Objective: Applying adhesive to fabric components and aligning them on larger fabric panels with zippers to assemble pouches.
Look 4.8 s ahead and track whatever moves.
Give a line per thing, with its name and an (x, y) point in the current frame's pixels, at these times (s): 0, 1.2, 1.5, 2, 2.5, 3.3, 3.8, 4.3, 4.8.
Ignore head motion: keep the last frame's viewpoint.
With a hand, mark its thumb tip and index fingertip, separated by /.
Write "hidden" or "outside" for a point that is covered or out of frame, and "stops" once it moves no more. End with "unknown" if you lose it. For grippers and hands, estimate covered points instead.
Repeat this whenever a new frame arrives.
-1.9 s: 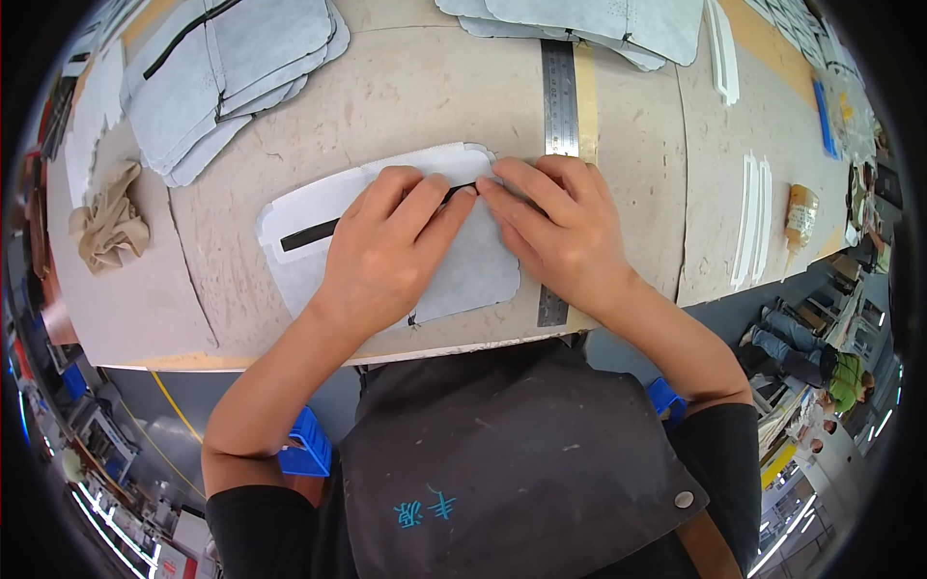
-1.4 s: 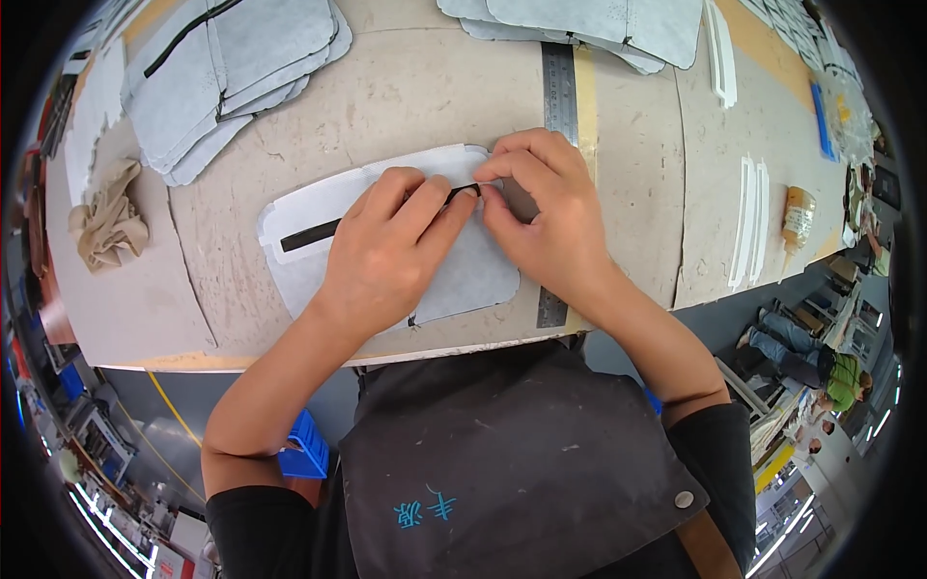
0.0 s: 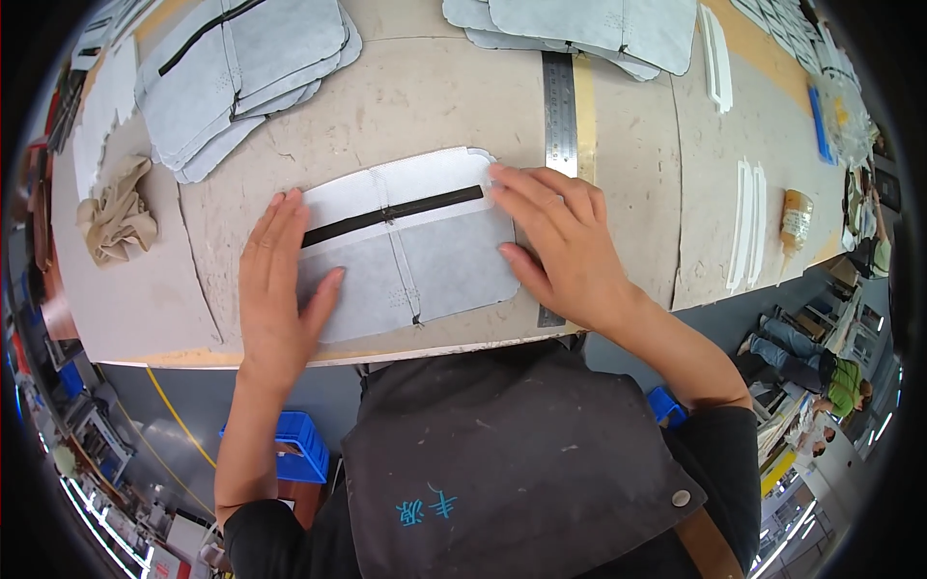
grey and black slotted fabric panel with white trim: (398, 246) (404, 239) (398, 236) (395, 239) (396, 238) (474, 265) (472, 241) (503, 203) outside
left hand: (318, 267)/(305, 202) (408, 282)/(388, 206) (390, 278)/(350, 192) (355, 300)/(309, 222) (312, 238)/(294, 194) (329, 212)/(355, 187) (294, 213)/(324, 207) (327, 183)/(358, 209) (309, 69)/(291, 47)
right hand: (512, 247)/(500, 191) (489, 205)/(480, 165) (437, 245)/(417, 166) (471, 243)/(467, 147) (444, 253)/(425, 187) (600, 243)/(525, 220) (607, 220)/(554, 204) (619, 145)/(573, 144) outside

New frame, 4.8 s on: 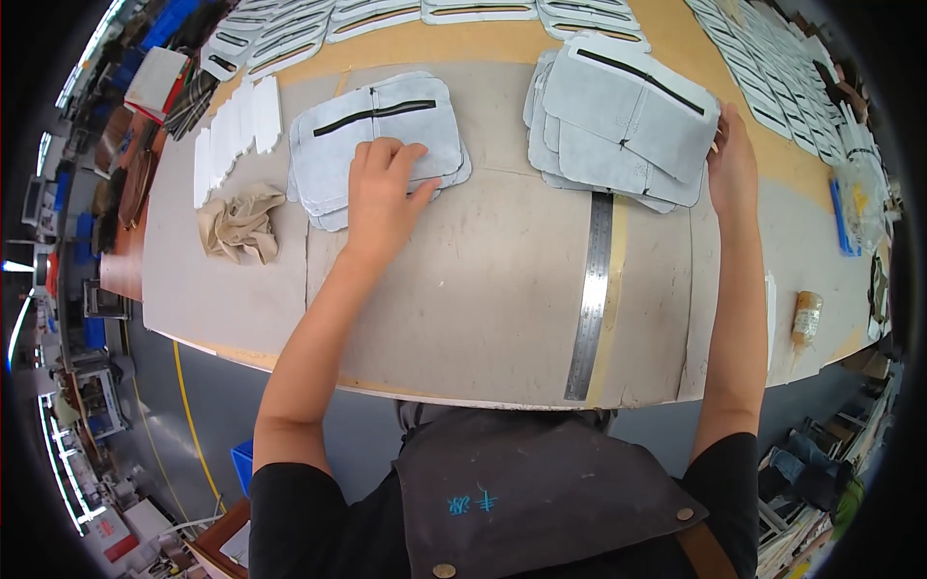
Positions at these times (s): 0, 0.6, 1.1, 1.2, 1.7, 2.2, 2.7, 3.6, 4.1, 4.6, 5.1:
grey and black slotted fabric panel with white trim: (634, 113) (632, 133) stops
grey slotted fabric panel: (375, 139) (545, 292) (605, 319) (608, 319) (608, 324) (610, 319) (595, 322) stops
left hand: (426, 172)/(417, 152) (534, 306)/(539, 291) (526, 287)/(522, 256) (528, 274)/(517, 265) (515, 268)/(504, 277) (537, 286)/(520, 289) (519, 278)/(496, 280) (538, 331)/(546, 255) (586, 360)/(603, 285) (572, 362)/(603, 290) (711, 379)/(733, 364)
right hand: (725, 107)/(708, 100) (619, 253)/(598, 255) (658, 291)/(650, 296) (662, 289)/(660, 303) (670, 294)/(664, 302) (587, 341)/(606, 284) (578, 348)/(597, 289) (582, 345)/(590, 292) (598, 341)/(623, 285) (614, 342)/(644, 291) (742, 398)/(733, 379)

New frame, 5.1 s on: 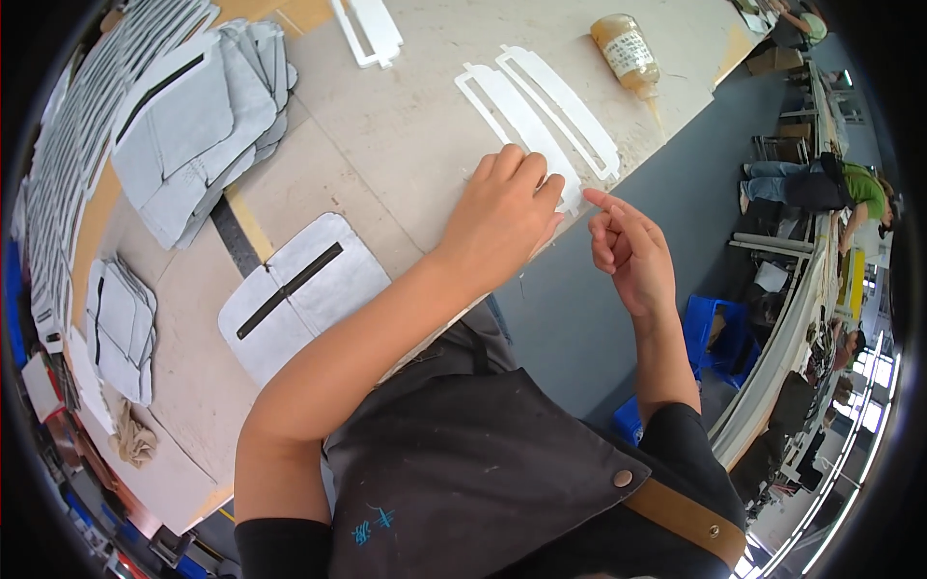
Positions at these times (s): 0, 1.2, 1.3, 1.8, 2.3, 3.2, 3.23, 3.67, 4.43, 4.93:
white slotted reinforcement strip: (519, 127) (508, 118) (509, 116) (441, 198) (280, 291) (287, 282) stops
left hand: (545, 222)/(556, 185) (559, 220)/(562, 194) (557, 209)/(560, 190) (365, 249)/(355, 237) (221, 335)/(231, 337) (249, 322)/(245, 331) stops
right hand: (611, 209)/(582, 194) (609, 208)/(571, 198) (605, 205)/(571, 195) (528, 144)/(531, 99) (361, 218)/(371, 218) (370, 210)/(385, 213) (370, 208)/(385, 212) (370, 206)/(383, 208) (369, 207)/(382, 209) (373, 220)/(386, 212)

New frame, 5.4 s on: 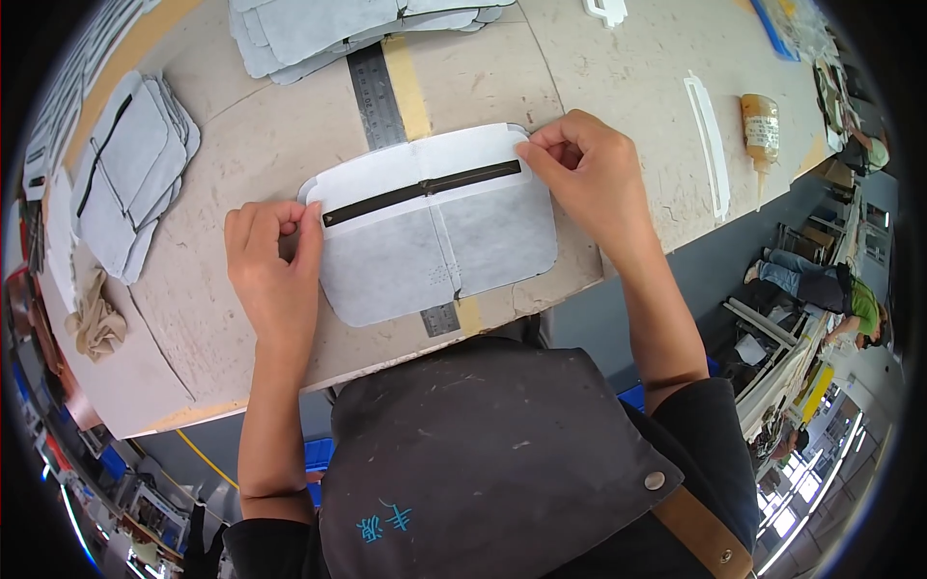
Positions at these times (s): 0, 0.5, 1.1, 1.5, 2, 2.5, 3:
left hand: (314, 209)/(301, 220) (313, 209)/(301, 220) (314, 210)/(301, 222) (308, 219)/(292, 203) (317, 260)/(327, 234) (310, 268)/(309, 243) (448, 209)/(454, 188)
right hand: (526, 151)/(538, 153) (527, 155)/(539, 150) (552, 195)/(535, 172) (553, 213)/(538, 173) (562, 208)/(544, 168) (545, 180)/(549, 166) (534, 190)/(541, 191)

